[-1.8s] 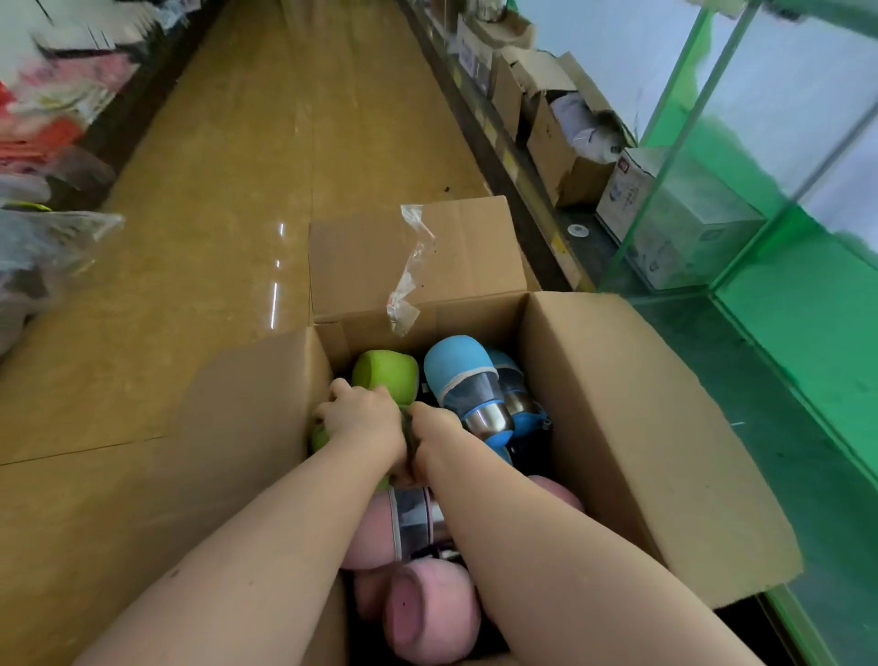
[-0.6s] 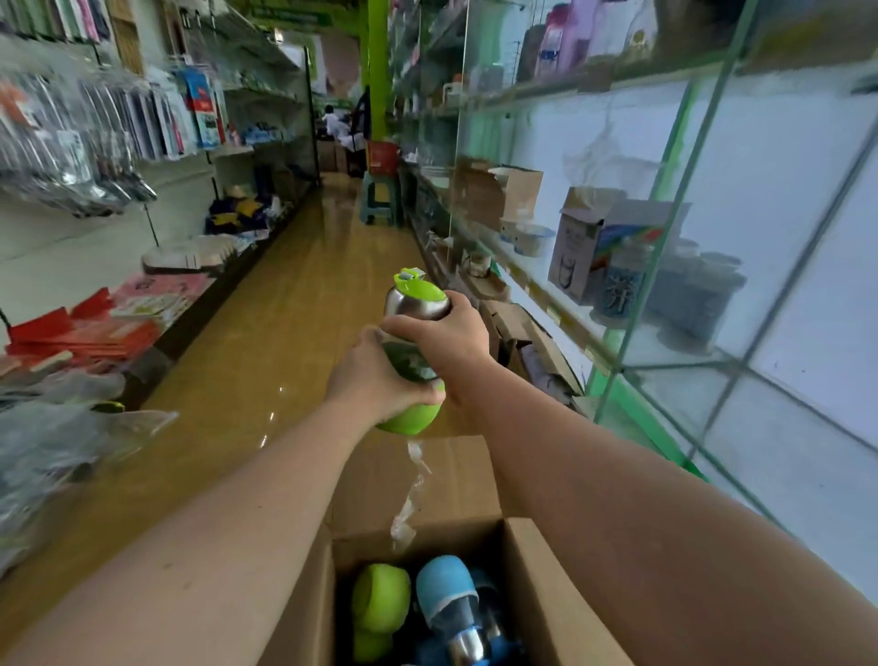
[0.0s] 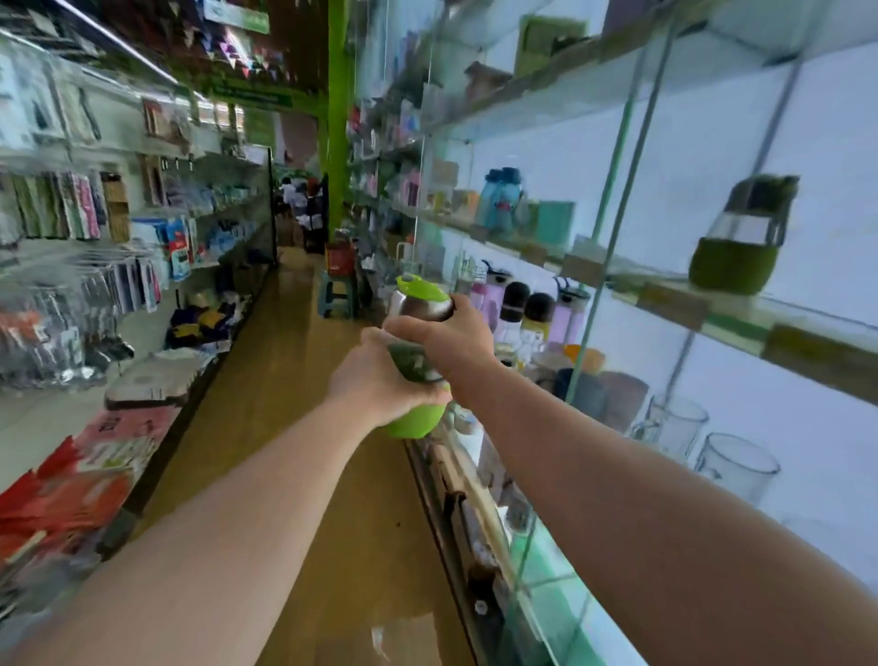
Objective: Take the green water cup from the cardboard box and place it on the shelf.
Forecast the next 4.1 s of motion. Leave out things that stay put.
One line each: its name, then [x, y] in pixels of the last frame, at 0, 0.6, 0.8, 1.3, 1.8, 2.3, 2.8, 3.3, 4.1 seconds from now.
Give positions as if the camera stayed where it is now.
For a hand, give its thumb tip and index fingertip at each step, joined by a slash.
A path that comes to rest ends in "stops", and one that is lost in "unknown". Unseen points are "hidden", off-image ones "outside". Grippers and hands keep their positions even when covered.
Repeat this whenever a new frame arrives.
green-sleeved glass water cup: [416, 360] [715, 159] [835, 176] [862, 243] [829, 254] [828, 255] [869, 242] [840, 242] hidden
left hand: [448, 393]/[395, 339] [767, 218]/[623, 160] outside/[731, 166] outside/[806, 234] [866, 284]/[783, 243] [857, 285]/[784, 253] [820, 239]/[755, 192] [519, 362]/[484, 328] outside
right hand: [385, 318]/[419, 305] [665, 78]/[698, 102] [785, 98]/[813, 118] [833, 192]/[871, 192] [792, 209]/[844, 216] [797, 215]/[858, 214] [837, 173]/[873, 159] [505, 345]/[513, 342] outside

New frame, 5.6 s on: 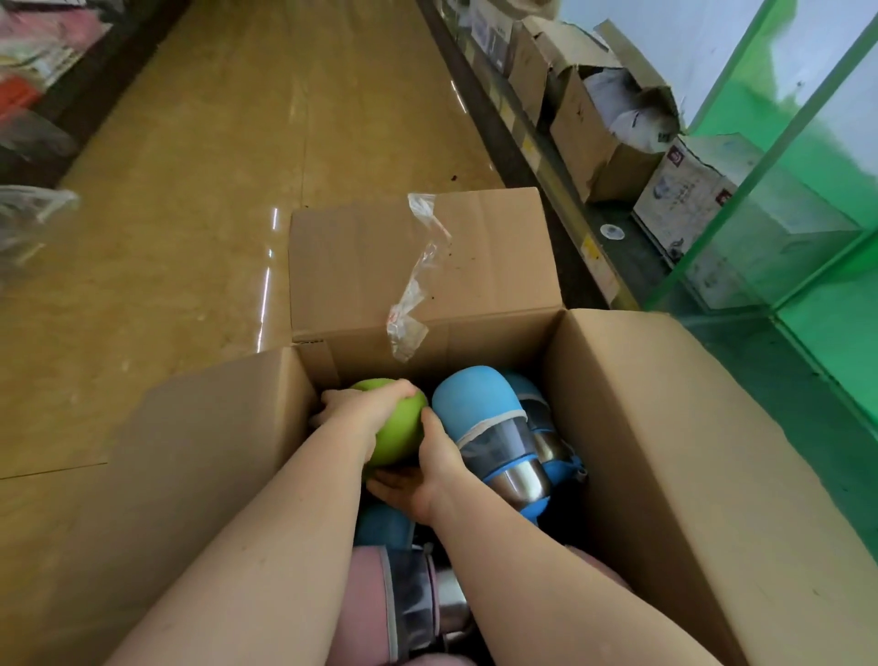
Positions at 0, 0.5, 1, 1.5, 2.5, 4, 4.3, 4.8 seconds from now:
green-sleeved glass water cup: [391, 424] [363, 414] [466, 273] hidden hidden hidden hidden hidden
left hand: [424, 382]/[344, 400] [405, 404]/[307, 356] [474, 253]/[383, 224] outside unknown
right hand: [411, 402]/[392, 434] [370, 398]/[308, 427] [489, 134]/[440, 202] outside unknown

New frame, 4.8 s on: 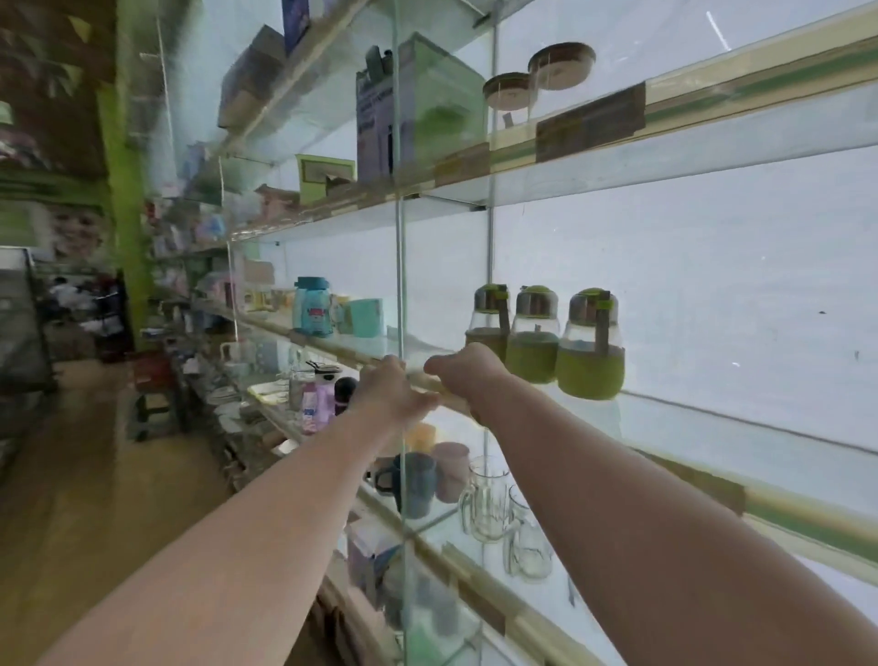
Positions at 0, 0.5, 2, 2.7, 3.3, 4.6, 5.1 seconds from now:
left hand: [441, 391]/[406, 363] outside/[207, 657] outside outside outside outside outside
right hand: [425, 366]/[433, 367] outside outside outside outside outside outside

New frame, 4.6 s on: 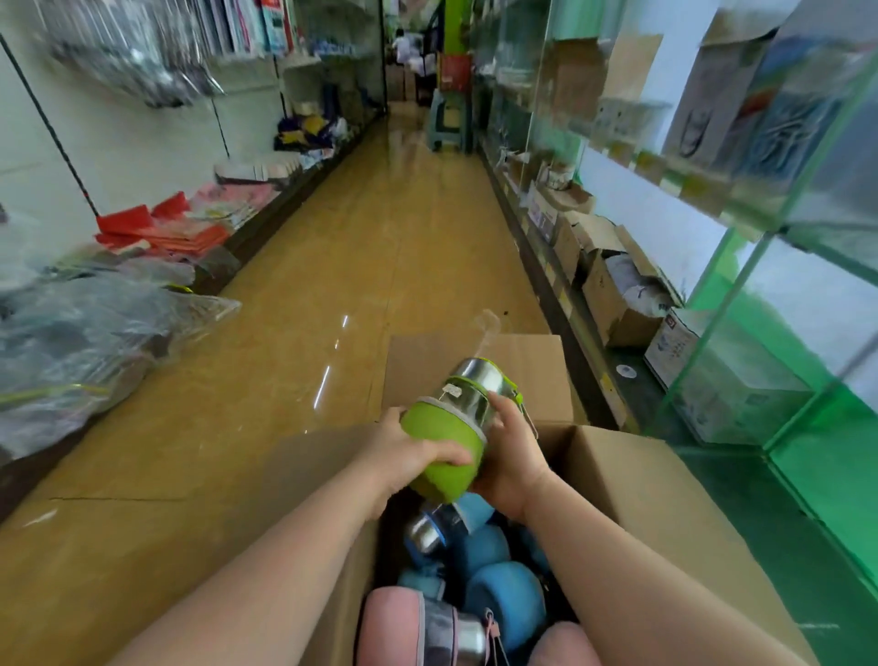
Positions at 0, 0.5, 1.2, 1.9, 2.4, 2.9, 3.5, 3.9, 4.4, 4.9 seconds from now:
green-sleeved glass water cup: [454, 427] [462, 187] hidden hidden hidden hidden hidden hidden hidden hidden
left hand: [476, 465]/[432, 413] [502, 218]/[448, 184] unknown
right hand: [476, 398]/[439, 411] [442, 167]/[463, 179] unknown

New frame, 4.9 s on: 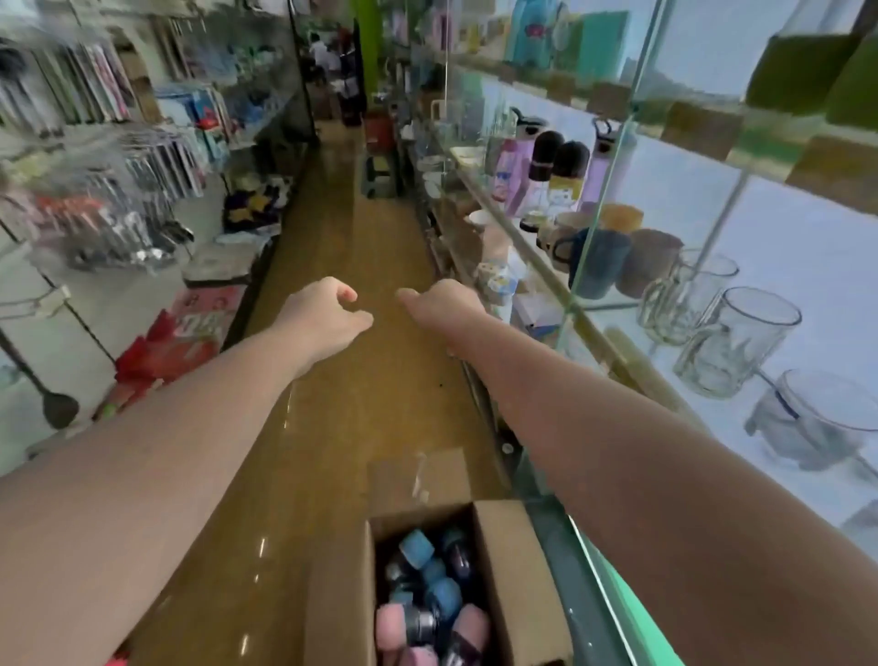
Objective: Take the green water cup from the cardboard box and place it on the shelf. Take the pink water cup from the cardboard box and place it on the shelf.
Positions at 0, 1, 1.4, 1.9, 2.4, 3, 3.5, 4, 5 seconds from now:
pink-sleeved glass water cup: [405, 626] [405, 626] [405, 626] [406, 624] [411, 624] [410, 568] [417, 515] [409, 370] outside
left hand: [374, 307]/[357, 290] [414, 569]/[407, 558] [415, 602]/[408, 586] [400, 627]/[398, 587] [402, 645]/[407, 597] [423, 582]/[399, 551] [433, 524]/[407, 494] [430, 391]/[398, 346] outside
right hand: [403, 285]/[419, 311] [440, 554]/[449, 565] [428, 598]/[430, 607] [416, 610]/[420, 616] [421, 611]/[423, 617] [401, 558]/[408, 556] [400, 506]/[416, 487] [386, 351]/[413, 337] outside

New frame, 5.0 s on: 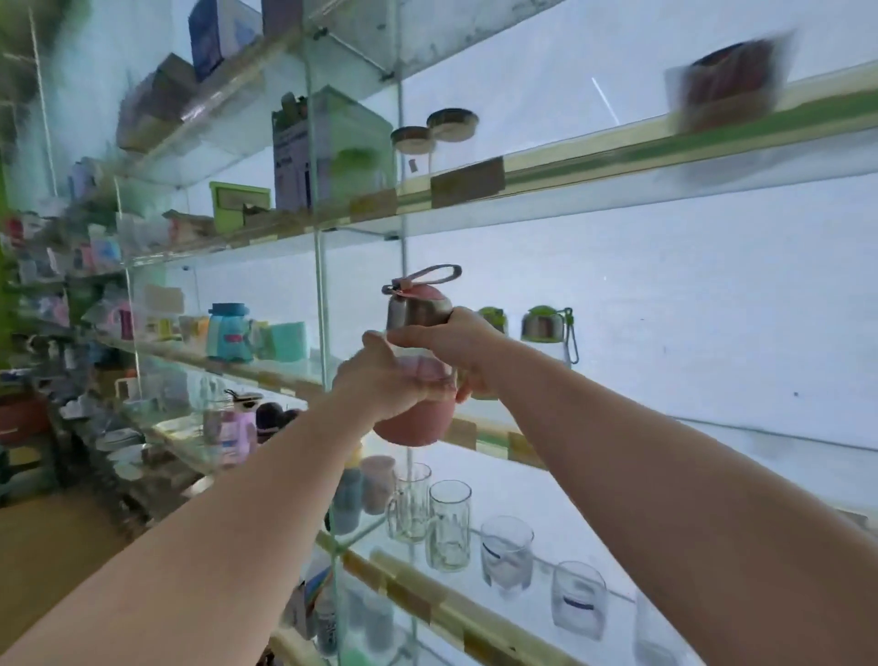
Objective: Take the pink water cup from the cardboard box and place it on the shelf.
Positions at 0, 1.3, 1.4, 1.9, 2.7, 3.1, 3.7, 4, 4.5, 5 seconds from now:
pink-sleeved glass water cup: [417, 365] [614, 369] [614, 369] [617, 368] hidden hidden hidden hidden hidden hidden
left hand: [456, 385]/[385, 344] [646, 391]/[590, 359] [644, 389]/[587, 356] [621, 361]/[569, 327] outside/[212, 662] outside outside outside outside outside
right hand: [380, 334]/[412, 341] [584, 341]/[608, 333] [584, 342]/[615, 338] [592, 325]/[624, 315] [239, 664]/[259, 647] outside outside outside outside outside

